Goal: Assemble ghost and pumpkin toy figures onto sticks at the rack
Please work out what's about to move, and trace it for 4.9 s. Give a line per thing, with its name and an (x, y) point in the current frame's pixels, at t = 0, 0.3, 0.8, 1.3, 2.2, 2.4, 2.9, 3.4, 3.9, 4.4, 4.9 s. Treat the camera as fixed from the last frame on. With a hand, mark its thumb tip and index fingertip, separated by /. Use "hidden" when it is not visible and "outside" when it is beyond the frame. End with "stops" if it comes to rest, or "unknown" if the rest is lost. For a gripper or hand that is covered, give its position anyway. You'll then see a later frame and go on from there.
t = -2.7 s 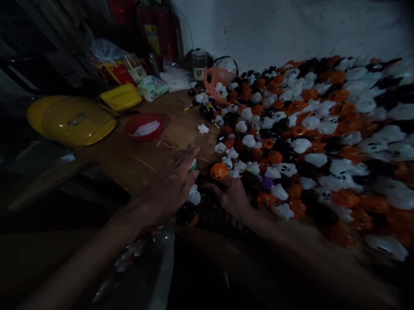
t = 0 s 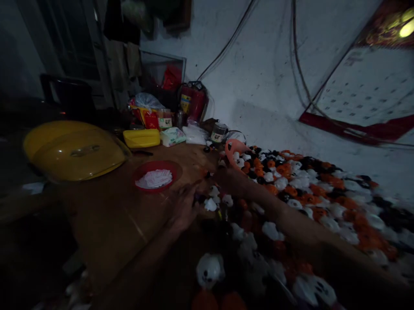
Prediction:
orange pumpkin figure on a stick: hidden hidden (214, 172) (279, 237) (311, 301) (288, 299) (261, 267) (241, 272) (244, 276) (240, 267) (244, 273)
left hand: (194, 201)/(200, 185) (199, 204)/(206, 194) (201, 204)/(204, 196) (296, 268)/(262, 238) unknown
right hand: (217, 184)/(217, 183) (230, 175)/(228, 178) (225, 179)/(224, 172) (304, 269)/(307, 266) outside outside (247, 301)/outside outside/(231, 305) (238, 309)/outside (237, 309)/outside unknown

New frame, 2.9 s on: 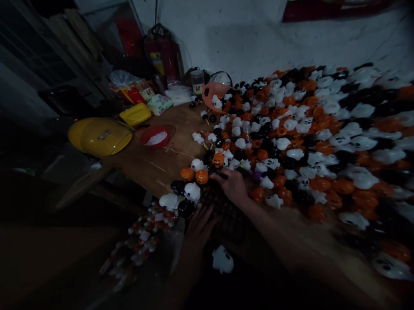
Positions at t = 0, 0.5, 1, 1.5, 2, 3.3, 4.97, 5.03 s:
white ghost on a stick: (223, 259) (221, 257) (213, 250) (203, 249) (191, 271) (185, 222) (206, 214) (206, 214)
orange pumpkin figure on a stick: (219, 159) (210, 166) (212, 167) (209, 164) stops
left hand: (206, 228)/(217, 218) (205, 226)/(217, 219) (210, 231)/(218, 220) (212, 234)/(219, 218) (216, 240)/(211, 219) (203, 224)/(199, 215) stops
right hand: (212, 175)/(215, 181) (211, 182)/(210, 181) (213, 181)/(212, 184) (213, 182)/(211, 184) (233, 231)/(226, 224) (202, 220)/(203, 216) (280, 213)/(266, 203) (278, 209)/(265, 201)

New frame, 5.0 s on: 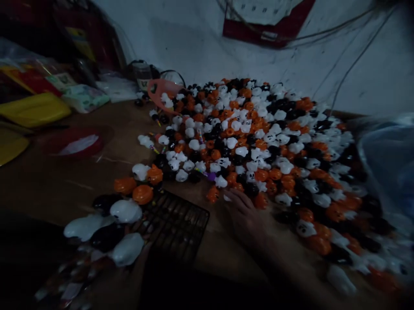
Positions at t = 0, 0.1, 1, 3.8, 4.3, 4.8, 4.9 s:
right hand: (234, 212)/(222, 205) (232, 209)/(221, 204) (205, 176)/(203, 174) unknown

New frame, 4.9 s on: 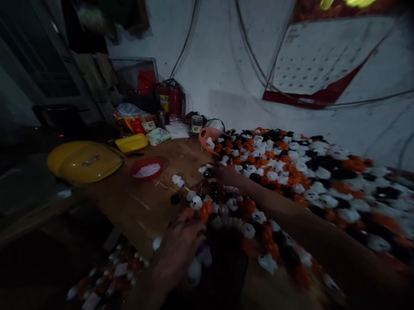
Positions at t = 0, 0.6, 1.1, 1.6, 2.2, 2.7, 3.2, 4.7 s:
white figure on a purple and yellow stick: (204, 254) (205, 248) (213, 251) (215, 261) (205, 260) (198, 258) (199, 253) hidden
black figure on a stick: hidden hidden hidden (245, 244) (215, 237) (213, 240) (209, 237) (214, 232)
left hand: (201, 234)/(208, 235) (206, 235)/(206, 228) (212, 243)/(213, 233) (220, 255)/(220, 257) (208, 252)/(218, 231) (200, 248)/(205, 236) (199, 245)/(204, 236) (193, 243)/(200, 231)
right hand: (210, 179)/(213, 172) (249, 285)/(247, 251) (260, 279)/(256, 277) (242, 271)/(236, 262) (209, 255)/(206, 255) (204, 257)/(203, 257) (202, 256)/(202, 252) (206, 250)/(204, 247)

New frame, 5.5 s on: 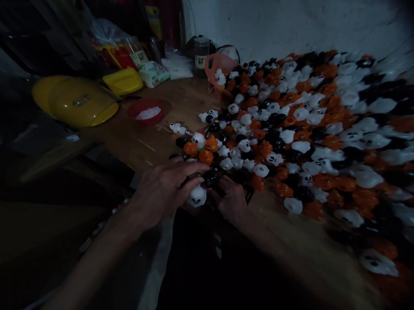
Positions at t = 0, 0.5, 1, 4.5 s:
left hand: (201, 178)/(209, 167) (219, 186)/(220, 166) (215, 174)/(217, 139) (224, 169)/(219, 174)

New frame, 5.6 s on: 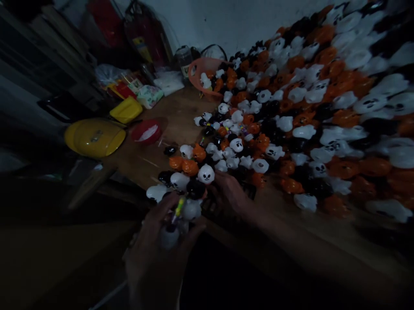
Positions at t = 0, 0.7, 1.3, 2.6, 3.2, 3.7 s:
white figure on a purple and yellow stick: hidden hidden (203, 221) (192, 185) (191, 191) (189, 184)
right hand: (209, 186)/(206, 188) (220, 188)/(211, 178) (225, 241)/(207, 214) (195, 185)/(186, 186) (196, 189)/(187, 192) (187, 186)/(184, 189)

